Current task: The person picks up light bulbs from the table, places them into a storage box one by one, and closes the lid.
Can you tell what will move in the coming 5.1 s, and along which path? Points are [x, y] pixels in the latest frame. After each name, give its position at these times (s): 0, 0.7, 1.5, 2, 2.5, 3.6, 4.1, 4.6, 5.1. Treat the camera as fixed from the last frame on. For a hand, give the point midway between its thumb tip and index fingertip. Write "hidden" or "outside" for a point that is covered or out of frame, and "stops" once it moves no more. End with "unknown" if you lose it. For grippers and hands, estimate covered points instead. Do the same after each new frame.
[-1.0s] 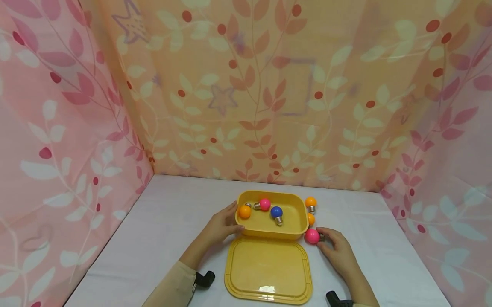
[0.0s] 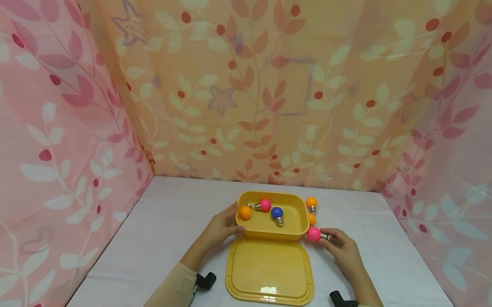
pink light bulb: [316, 235] [319, 231] [319, 231] [315, 225] [301, 223] [276, 213] [269, 213] [263, 216] [257, 221]
right hand: [320, 237] [323, 234] [325, 232] [321, 225] [306, 221] [276, 208] [268, 208] [260, 211] [254, 215]

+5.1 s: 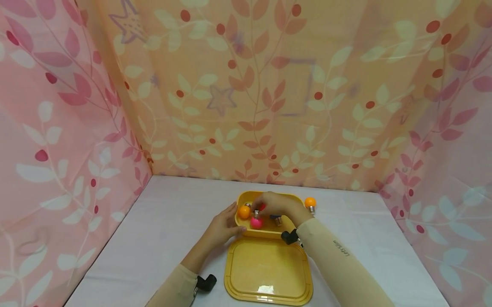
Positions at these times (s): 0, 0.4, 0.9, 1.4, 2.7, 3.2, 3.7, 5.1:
right hand: [253, 215] [253, 210] [260, 208] [273, 214] [307, 215] [315, 216] [312, 219] [310, 223]

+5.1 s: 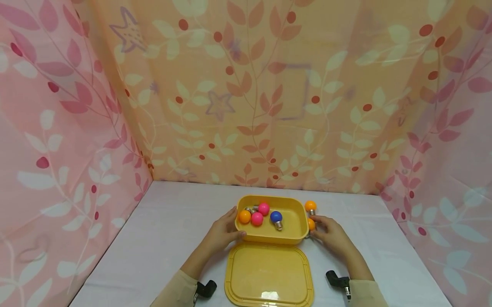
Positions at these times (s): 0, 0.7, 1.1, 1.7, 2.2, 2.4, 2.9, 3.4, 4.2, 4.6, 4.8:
orange light bulb: [311, 225] [313, 229] [317, 225] [321, 217] [310, 216] [304, 217] [296, 209] [287, 206] [281, 215] [280, 217] [292, 218]
right hand: [310, 226] [312, 229] [318, 225] [323, 216] [312, 217] [306, 218] [297, 208] [287, 206] [281, 214] [278, 209] [279, 205]

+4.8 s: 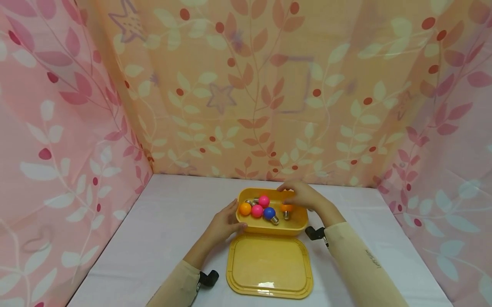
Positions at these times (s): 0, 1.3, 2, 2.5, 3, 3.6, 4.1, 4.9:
right hand: [280, 198] [308, 199] [314, 201] [313, 202] [310, 201] [309, 203] [311, 204] [319, 200]

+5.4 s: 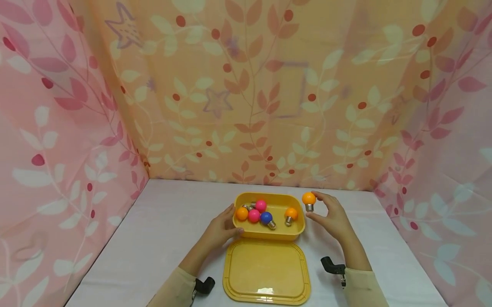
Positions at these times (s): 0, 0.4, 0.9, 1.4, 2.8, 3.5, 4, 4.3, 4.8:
orange light bulb: [309, 200] [303, 200] [290, 196] [281, 202] [271, 210] [279, 212] stops
right hand: [309, 204] [303, 204] [290, 200] [281, 205] [271, 212] [274, 205] [279, 207] [284, 214] [292, 225]

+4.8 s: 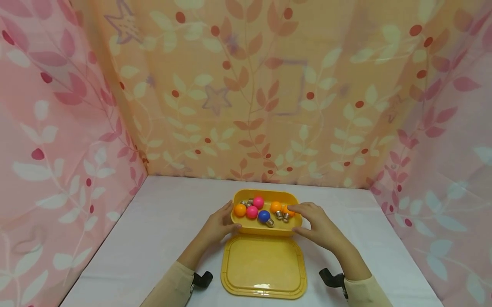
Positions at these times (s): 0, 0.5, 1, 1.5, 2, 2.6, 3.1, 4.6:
right hand: [289, 221] [293, 230] [300, 241] [303, 241] [306, 242] [307, 245] [305, 253] [302, 261]

